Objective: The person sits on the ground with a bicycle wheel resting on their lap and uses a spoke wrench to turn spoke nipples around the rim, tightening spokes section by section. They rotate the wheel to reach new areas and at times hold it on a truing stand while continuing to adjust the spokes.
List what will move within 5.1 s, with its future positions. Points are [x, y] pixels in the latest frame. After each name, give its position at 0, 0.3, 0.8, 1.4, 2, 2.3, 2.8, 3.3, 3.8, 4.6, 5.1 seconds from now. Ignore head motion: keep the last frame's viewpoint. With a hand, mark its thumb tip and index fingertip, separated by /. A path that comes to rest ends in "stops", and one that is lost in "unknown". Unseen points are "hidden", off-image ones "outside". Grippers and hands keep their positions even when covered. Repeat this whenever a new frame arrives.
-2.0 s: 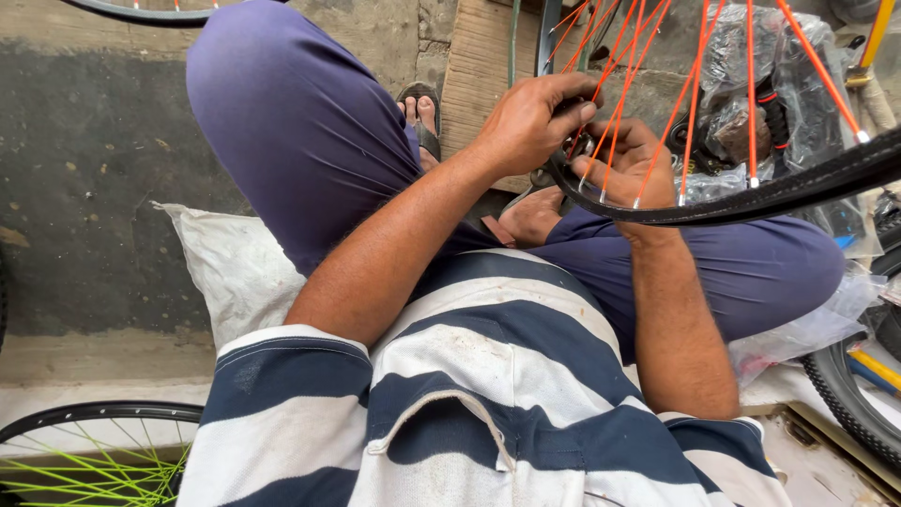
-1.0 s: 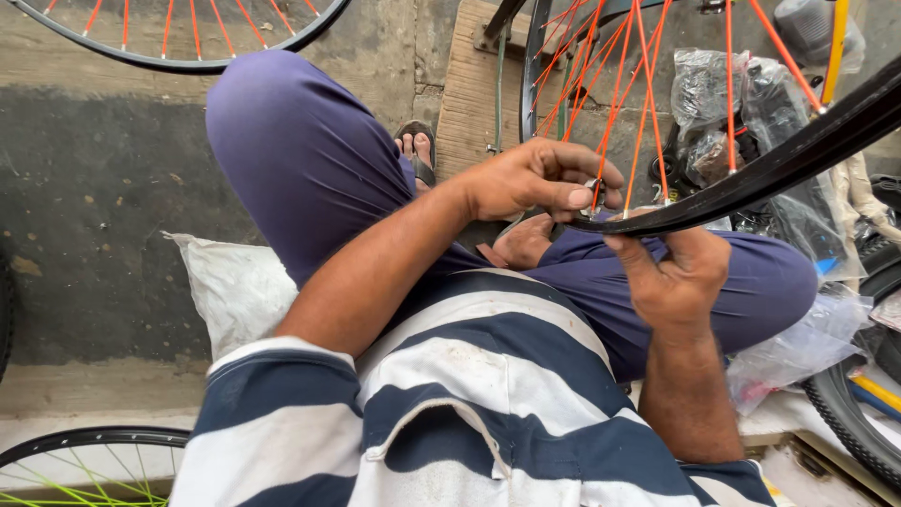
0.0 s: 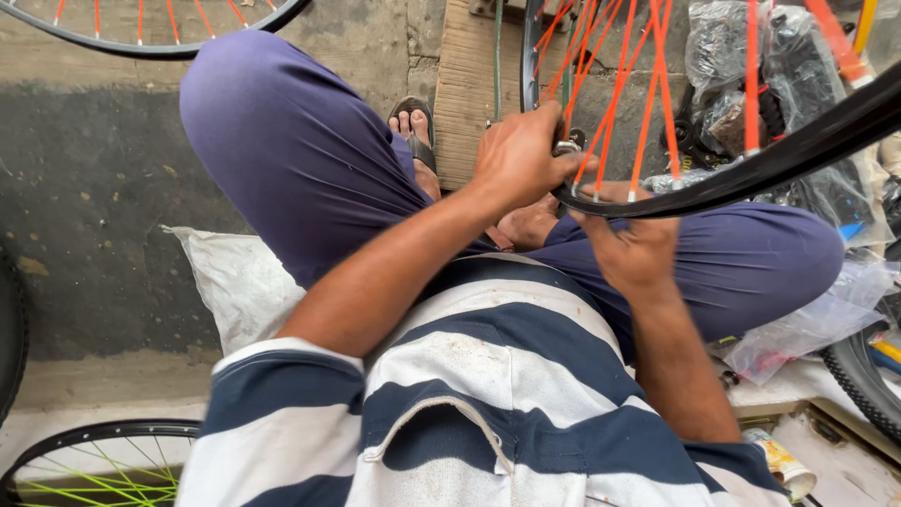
black bicycle wheel with orange spokes: [683, 92] [691, 55] [658, 50] [717, 73] [654, 94] [705, 85] [660, 100] [656, 103] [675, 87] [676, 89] [681, 81]
round silver spoke wrench: [566, 151] [582, 164] [546, 142] hidden hidden hidden hidden hidden [578, 123] hidden hidden
left hand: [591, 161]/[555, 134] [604, 184]/[608, 130] [552, 163]/[554, 123] [657, 215]/[660, 173] [534, 206]/[541, 179] [614, 242]/[609, 193] [522, 205]/[528, 179] [531, 210]/[539, 185] [565, 232]/[569, 198] [592, 82]/[575, 41] [608, 90]/[582, 46]
right hand: [575, 207]/[586, 195] [609, 210]/[618, 194] [578, 161]/[581, 134] [569, 101]/[584, 70] [592, 103]/[611, 75] [595, 101]/[598, 80] [562, 147]/[554, 142] [555, 133]/[545, 145] [583, 115]/[585, 108] [556, 131]/[563, 117] [559, 138]/[561, 109]

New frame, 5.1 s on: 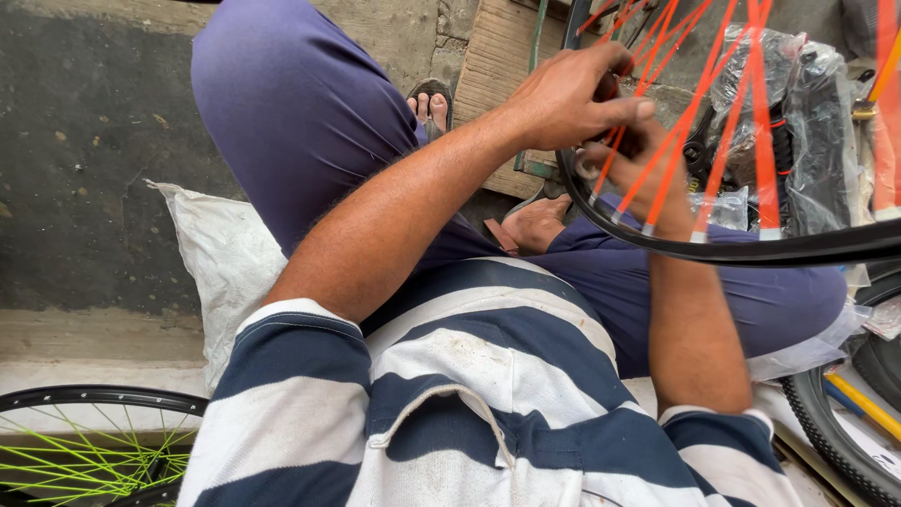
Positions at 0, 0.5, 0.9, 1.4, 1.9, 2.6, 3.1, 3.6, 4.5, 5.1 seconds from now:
round silver spoke wrench: hidden hidden [609, 188] [587, 148] [585, 162] [606, 185] [614, 141] [594, 153] [612, 190] [598, 166]
left hand: [650, 111]/[629, 58] [648, 110]/[625, 68] [671, 122]/[643, 80] [643, 64]/[629, 5] [653, 85]/[635, 16] [670, 91]/[635, 47] [646, 59]/[622, 26] [635, 95]/[624, 50] [669, 110]/[649, 58] [619, 97]/[600, 63]
right hand: [587, 148]/[594, 119] [571, 142]/[597, 127] [624, 197]/[602, 160] [593, 155]/[594, 119] [592, 172]/[588, 141] [593, 197]/[594, 168] [611, 142]/[611, 120] [604, 152]/[600, 130] [646, 193]/[622, 148] [568, 142]/[576, 114]

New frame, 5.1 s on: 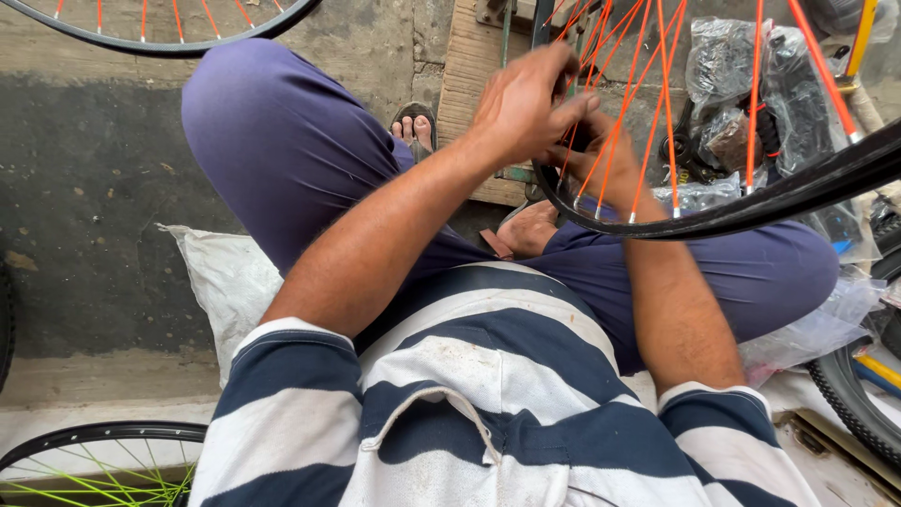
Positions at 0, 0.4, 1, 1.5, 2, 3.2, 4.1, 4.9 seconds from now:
black bicycle wheel with orange spokes: [697, 99] [689, 102] [688, 99] outside outside [650, 100] [678, 110] [649, 119]
round silver spoke wrench: [578, 166] [571, 155] hidden hidden [573, 167] [606, 123] hidden [555, 151]
left hand: [587, 99]/[566, 69] [587, 111]/[572, 97] [577, 170]/[587, 151] [579, 159]/[560, 112] [564, 165]/[582, 147] [528, 222]/[539, 196] [599, 248]/[589, 207] [542, 223]/[545, 201]
right hand: [546, 146]/[552, 119] [583, 135]/[582, 110] [585, 179]/[602, 150] [566, 193]/[574, 181] [601, 195]/[596, 165] [621, 124]/[628, 112] [558, 154]/[553, 151] [556, 153]/[551, 146]

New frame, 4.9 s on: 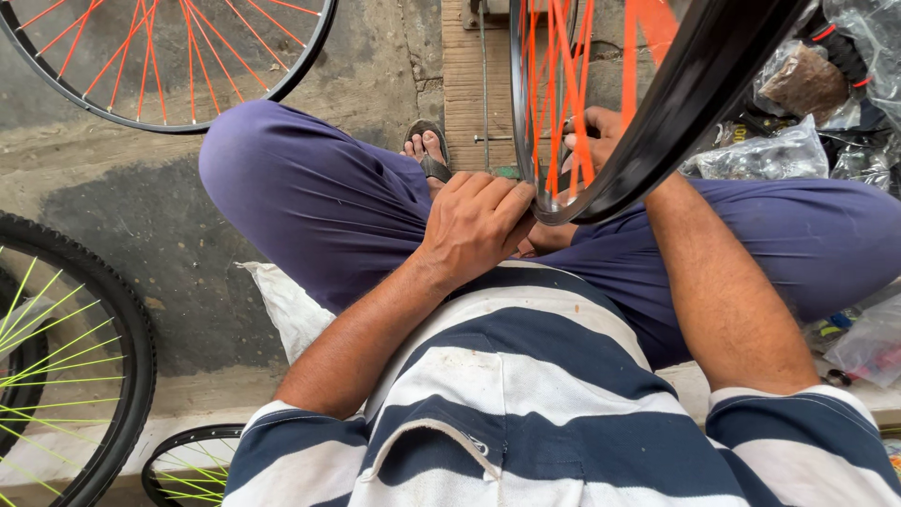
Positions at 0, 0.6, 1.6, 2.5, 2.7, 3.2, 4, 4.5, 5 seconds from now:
black bicycle wheel with orange spokes: [626, 85] [617, 89] [659, 44] [679, 52] [684, 48] [673, 45] [671, 62] [646, 59] [631, 72]
round silver spoke wrench: [567, 134] [566, 134] [576, 117] [564, 134] [568, 134] [592, 110] [565, 144] [559, 154] [563, 144]
left hand: [534, 216]/[529, 193] [571, 241]/[543, 195] [560, 34]/[543, 22] [584, 75]/[566, 39] [583, 75]/[564, 36] [574, 62]/[565, 46] [570, 123]/[586, 101] [571, 126]/[585, 122] [568, 133]/[585, 133]
right hand: [568, 137]/[564, 129] [572, 121]/[571, 138] [580, 126]/[581, 93] [573, 138]/[564, 114] [550, 137]/[556, 111] [581, 130]/[594, 108] [566, 153]/[577, 126] [568, 178]/[571, 142] [566, 207]/[575, 181]

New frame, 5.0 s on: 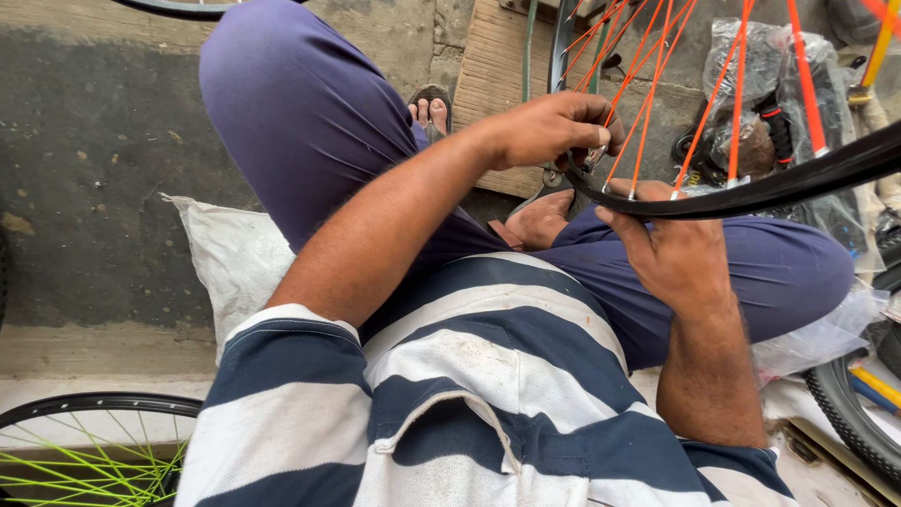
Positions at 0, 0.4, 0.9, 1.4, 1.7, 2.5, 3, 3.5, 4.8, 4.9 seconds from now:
black bicycle wheel with orange spokes: [704, 99] [717, 82] outside outside outside [728, 57] [710, 100] [711, 86] stops
round silver spoke wrench: [595, 149] [602, 166] [596, 160] [571, 119] [604, 146] [594, 147] [588, 148] hidden [584, 128] [585, 128]
left hand: [607, 140]/[616, 144] [621, 169]/[625, 159] [596, 159]/[620, 148] [586, 136]/[576, 92] [593, 142]/[622, 132] [601, 95]/[581, 20] [633, 106]/[607, 35] [633, 101]/[606, 29] [602, 83]/[596, 74] [600, 85]/[594, 76]
right hand: [602, 209]/[616, 187] [623, 213]/[636, 191] [617, 209]/[622, 189] [572, 176]/[576, 162] [619, 195]/[624, 176] [604, 136]/[607, 101] [595, 165]/[595, 126] [574, 144]/[593, 127] [592, 137]/[592, 110] [584, 142]/[592, 117]

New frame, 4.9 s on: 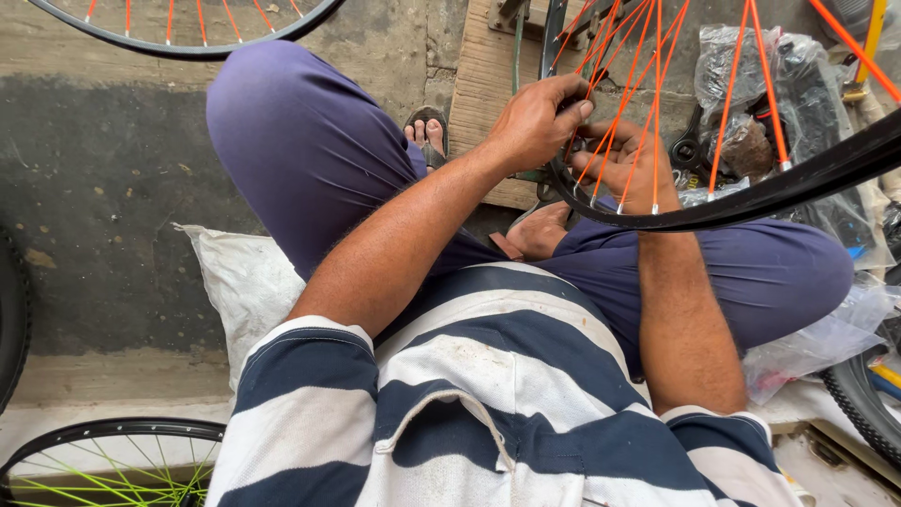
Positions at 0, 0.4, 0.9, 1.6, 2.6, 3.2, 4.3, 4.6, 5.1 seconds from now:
black bicycle wheel with orange spokes: [697, 99] [691, 105] [709, 39] outside outside outside outside [673, 92] [676, 114]
round silver spoke wrench: [576, 146] [578, 170] [582, 165] [588, 158] hidden hidden hidden hidden [625, 127]
left hand: [587, 106]/[582, 97] [592, 146]/[589, 126] [595, 158]/[582, 141] [586, 159]/[610, 133] [569, 97]/[563, 91] [575, 131]/[578, 116] [745, 168]/[749, 112] [559, 217]/[573, 188] [556, 222]/[567, 194]
right hand: [576, 160]/[583, 135] [586, 182]/[586, 149] [576, 201]/[581, 192] [593, 197]/[596, 185] [582, 129]/[575, 105] [577, 151]/[572, 129] [598, 129]/[606, 109] [654, 128]/[657, 121] [634, 127]/[638, 111]

